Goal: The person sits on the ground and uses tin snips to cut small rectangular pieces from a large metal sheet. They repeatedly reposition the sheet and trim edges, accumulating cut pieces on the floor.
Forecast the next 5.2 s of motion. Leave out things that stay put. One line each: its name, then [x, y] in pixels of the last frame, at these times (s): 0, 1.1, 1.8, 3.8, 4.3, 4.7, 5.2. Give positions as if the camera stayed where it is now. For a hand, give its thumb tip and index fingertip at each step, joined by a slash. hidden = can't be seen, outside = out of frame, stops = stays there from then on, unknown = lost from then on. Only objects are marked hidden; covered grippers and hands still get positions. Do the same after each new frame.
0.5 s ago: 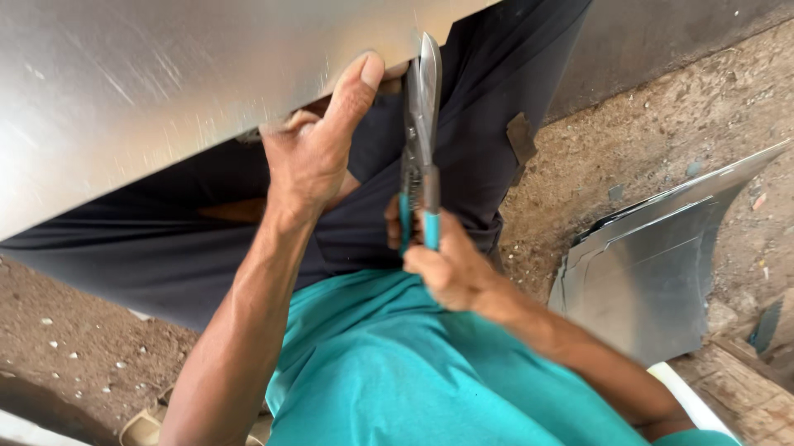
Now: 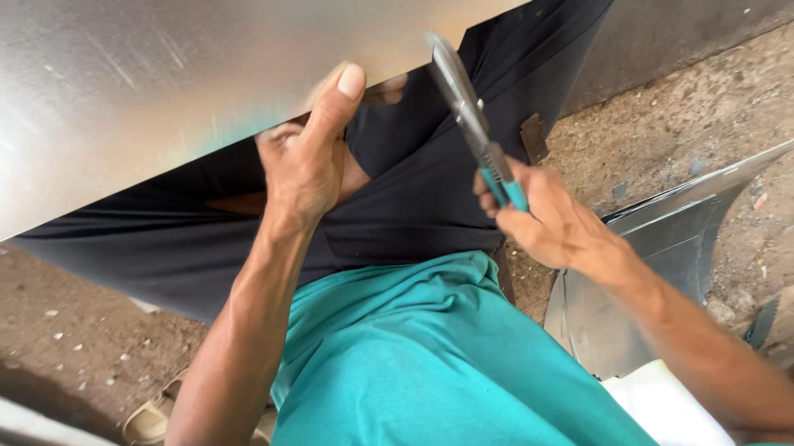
large metal sheet: [186, 81] [163, 74] [106, 121] [47, 142] [33, 215] [61, 251] [100, 208]
teal-handled tin snips: [478, 130] [434, 120] [404, 156] [472, 148] [311, 153] [295, 129] [328, 165]
left hand: [354, 77]/[368, 58] [381, 60]/[374, 39] [192, 124]/[187, 97] outside [102, 211]/[106, 178] [118, 226]/[123, 194] [241, 132]/[235, 109]
right hand: [503, 216]/[484, 194] [433, 205]/[432, 195] [462, 227]/[430, 197] [456, 192]/[448, 191] [377, 210]/[347, 186] [372, 167]/[362, 155] [358, 264]/[342, 239]

